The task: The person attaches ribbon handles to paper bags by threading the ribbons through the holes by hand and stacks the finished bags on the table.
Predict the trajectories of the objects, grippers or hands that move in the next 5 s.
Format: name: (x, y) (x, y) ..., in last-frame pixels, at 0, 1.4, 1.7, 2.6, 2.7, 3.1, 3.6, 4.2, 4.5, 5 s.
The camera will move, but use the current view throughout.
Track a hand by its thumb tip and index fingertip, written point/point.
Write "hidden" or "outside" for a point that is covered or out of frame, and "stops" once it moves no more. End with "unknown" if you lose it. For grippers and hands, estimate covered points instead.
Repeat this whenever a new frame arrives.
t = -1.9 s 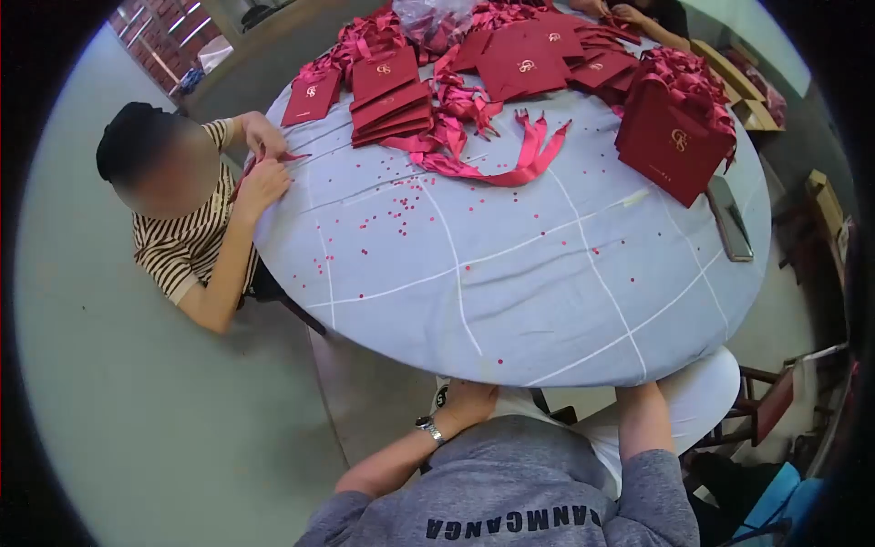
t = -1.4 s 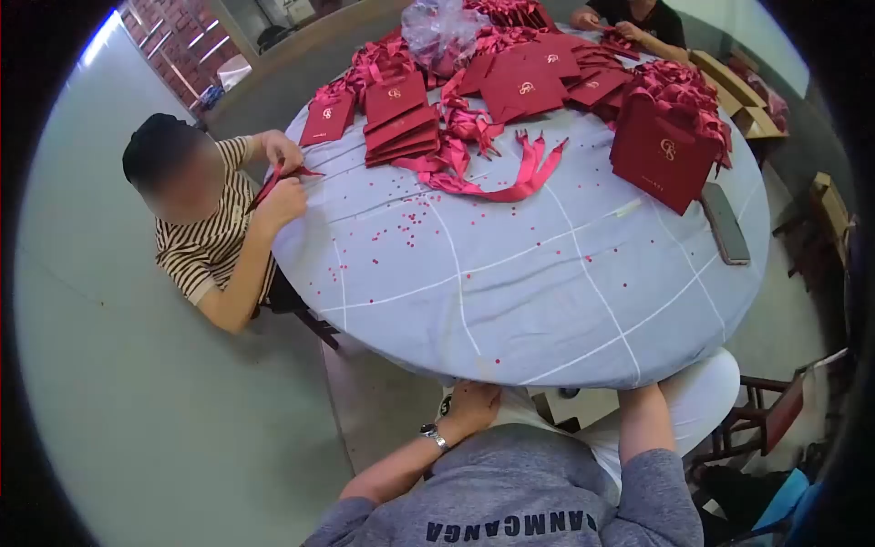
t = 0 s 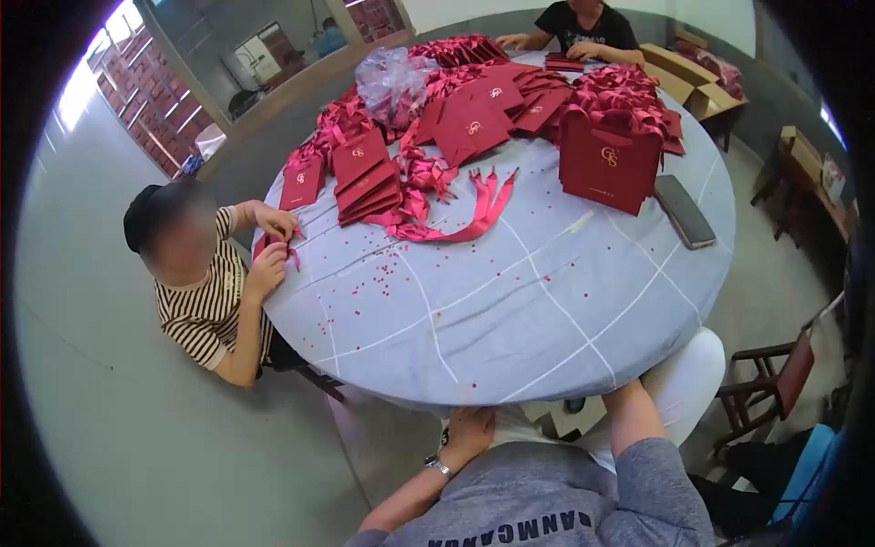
left hand: (492, 416)/(491, 413) (492, 418)/(492, 412) (492, 419)/(491, 414) (491, 417)/(491, 412) (493, 418)/(492, 414) (491, 419)/(491, 413) (492, 417)/(489, 406) (457, 441)/(459, 429) (394, 449)/(398, 439) (355, 280)/(360, 264)

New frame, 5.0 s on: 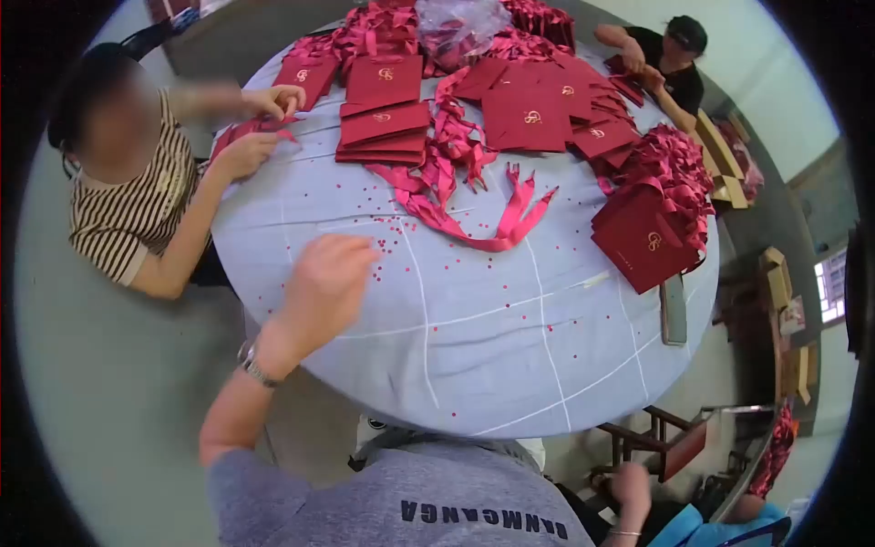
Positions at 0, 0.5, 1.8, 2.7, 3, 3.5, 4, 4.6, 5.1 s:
red paper bag with gold logo: hidden hidden (498, 67) (498, 67) (498, 67) (498, 67) (498, 67) (527, 67) (511, 288)
stack of red paper bags: (526, 119) (526, 119) (518, 294) (481, 230) stops
stack of red paper bags: hidden (565, 88) (565, 88) (556, 92) (560, 76) (519, 263) (535, 266) stops
left hand: (360, 271)/(374, 255) (460, 291)/(476, 263) (470, 308)/(486, 264) (464, 305)/(480, 267) (463, 304)/(480, 265) (442, 225)/(440, 203) (469, 296)/(481, 250) (464, 297)/(476, 274) (450, 237)/(457, 211)
right hand: (616, 474)/(618, 479) (548, 175)/(569, 134) (520, 120)/(536, 107) (558, 111)/(578, 119) (569, 87)/(573, 82) (551, 243)/(543, 228) (516, 125)/(521, 126) (552, 92)/(549, 94) (560, 255)/(558, 249)

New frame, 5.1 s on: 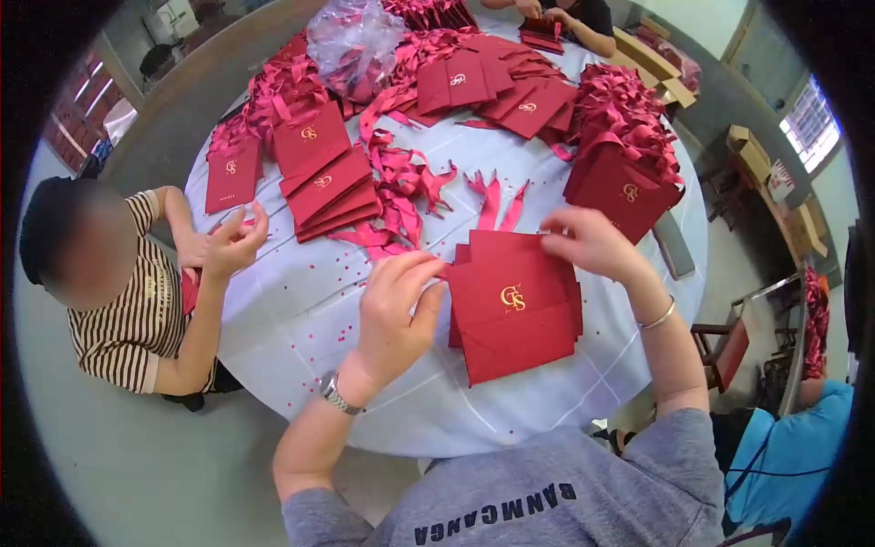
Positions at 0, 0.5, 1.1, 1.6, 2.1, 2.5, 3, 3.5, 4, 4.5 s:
red paper bag with gold logo: (513, 315) (528, 341) (517, 360) (513, 370) (506, 372) (505, 369) (481, 388) (487, 377) stops
pink satin ribbon: (489, 205) (505, 207) (665, 164) (494, 285) (430, 339) (478, 309) (419, 346) outside (216, 529) (604, 322)
left hand: (437, 287)/(433, 263) (500, 326)/(495, 290) (502, 323)/(492, 291) (495, 322)/(490, 308) (495, 326)/(487, 311) (505, 315)/(484, 305) (494, 314)/(472, 315) (497, 314)/(481, 305) stops
right hand: (546, 249)/(541, 243) (512, 173)/(521, 175) (692, 76)/(699, 48) (389, 170)/(364, 141) (330, 225)/(312, 219) (449, 180)/(435, 179) (341, 197)/(324, 188) unknown

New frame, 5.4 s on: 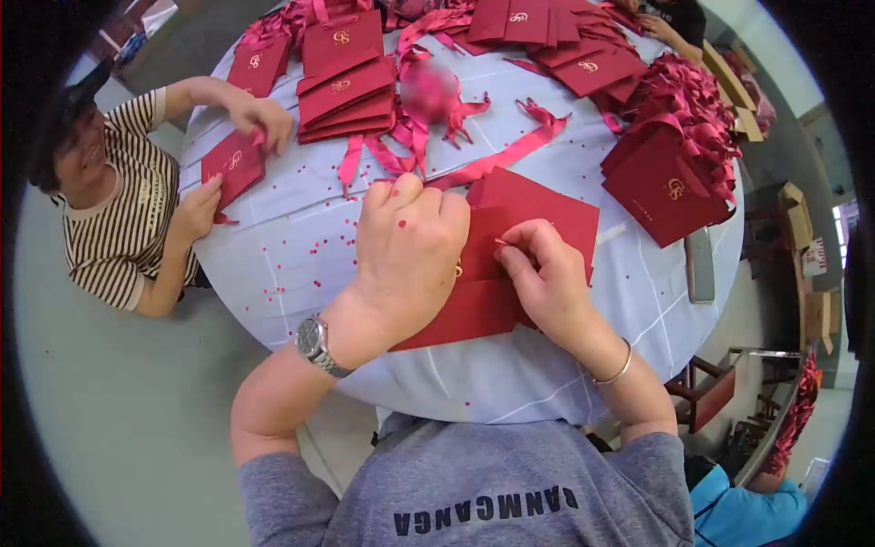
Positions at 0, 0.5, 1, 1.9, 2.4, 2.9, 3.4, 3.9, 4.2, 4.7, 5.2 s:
red paper bag with gold logo: (466, 291) (448, 302) (404, 255) (467, 287) (469, 298) (471, 304) (473, 306) (472, 308) (472, 311) (477, 314) (484, 323)
pink satin ribbon: (503, 245) (489, 281) (602, 318) (525, 257) (578, 286) (582, 293) (581, 289) (494, 259) (502, 273) (509, 275) (498, 268)
stack of red paper bags: (547, 219) (547, 219) (564, 217) (582, 210) stops
left hand: (451, 236)/(447, 230) (458, 244)/(453, 225) (378, 221)/(382, 209) (469, 241)/(481, 232) (467, 259)/(473, 244) (468, 265)/(473, 251) (465, 263)/(470, 244) (462, 262)/(478, 244) (467, 258)/(480, 253) (472, 262)/(481, 255) (437, 227)/(437, 220)
right hand: (504, 252)/(504, 239) (499, 286)/(505, 277) (504, 294)/(501, 285) (495, 245)/(499, 238) (486, 250)/(492, 247) (494, 253)/(497, 248) (492, 263)/(494, 257) (486, 265)/(487, 233) (481, 286)/(487, 241) (492, 284)/(495, 250) (498, 288)/(502, 256)

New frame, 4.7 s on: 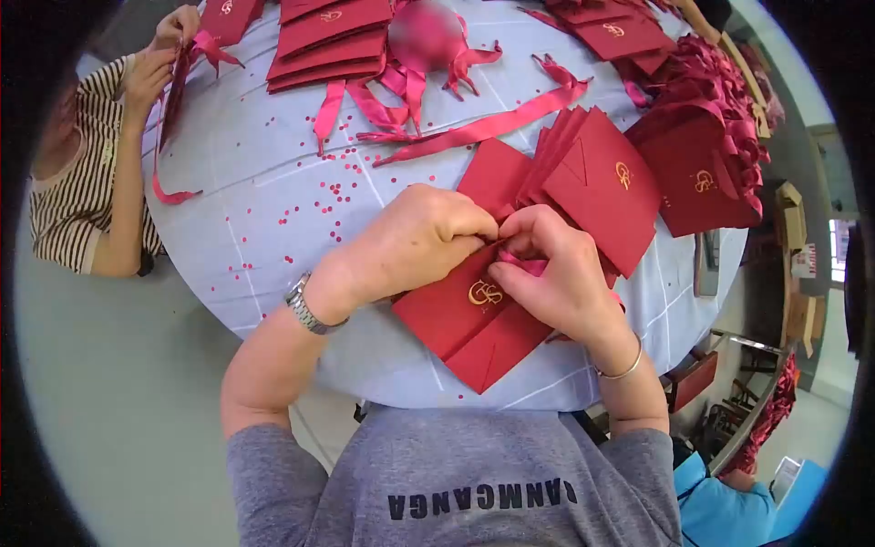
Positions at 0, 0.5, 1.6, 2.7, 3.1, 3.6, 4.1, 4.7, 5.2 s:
red paper bag with gold logo: (479, 306) (488, 318) (481, 289) (473, 282) (475, 306) (462, 325) (443, 326) (449, 331) (434, 337)
pink satin ribbon: (520, 263) (505, 251) (531, 260) (543, 286) (544, 289) (506, 248) (513, 250) (509, 246) (509, 235)
left hand: (477, 243)/(488, 235) (434, 196)/(435, 188) (415, 255)/(402, 247) (407, 248)/(400, 237) (411, 271)/(402, 254) (410, 289)/(407, 267) (410, 283)/(414, 271) (405, 286)/(407, 274) (401, 281)/(404, 270)
right hand: (498, 269)/(504, 230) (506, 276)/(514, 239) (573, 335)/(567, 276) (597, 396)/(593, 376) (617, 383)/(627, 376) (440, 305)/(445, 298) (441, 294)/(447, 297) (436, 288)/(446, 293) (432, 284)/(438, 276)

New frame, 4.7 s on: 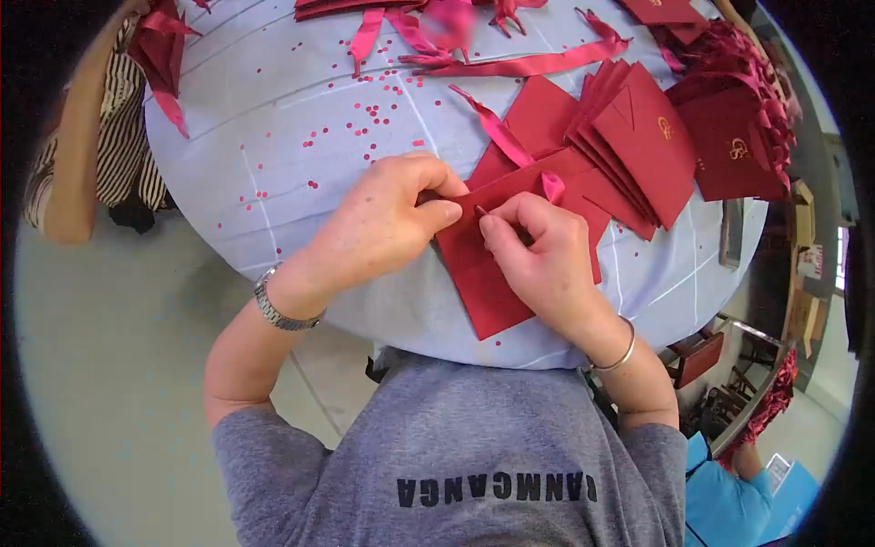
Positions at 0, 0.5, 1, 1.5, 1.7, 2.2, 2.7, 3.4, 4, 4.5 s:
red paper bag with gold logo: (498, 267) (486, 269) (499, 277) (508, 256) (526, 246) (521, 241) (520, 239) (528, 244) (550, 263) (553, 280)
pink satin ribbon: (551, 187) (555, 175) (567, 190) (567, 203) (555, 217) (557, 229) (497, 190) (503, 188) (528, 191) (530, 204)
left hand: (450, 213)/(451, 202) (450, 205)/(456, 192) (466, 203)/(479, 193) (465, 197)/(467, 191) (458, 197)/(459, 192) (457, 191)/(456, 183) (380, 80)/(377, 76) (373, 88)/(369, 71) (520, 204)/(508, 198) (539, 236)/(523, 226)
right hand: (486, 217)/(495, 224) (482, 212)/(489, 203) (483, 234)/(501, 211) (505, 266)/(517, 203) (542, 305)/(536, 263) (561, 295)/(596, 234) (560, 296)/(583, 238) (570, 297)/(590, 244) (506, 131)/(519, 124) (535, 132)/(525, 117)

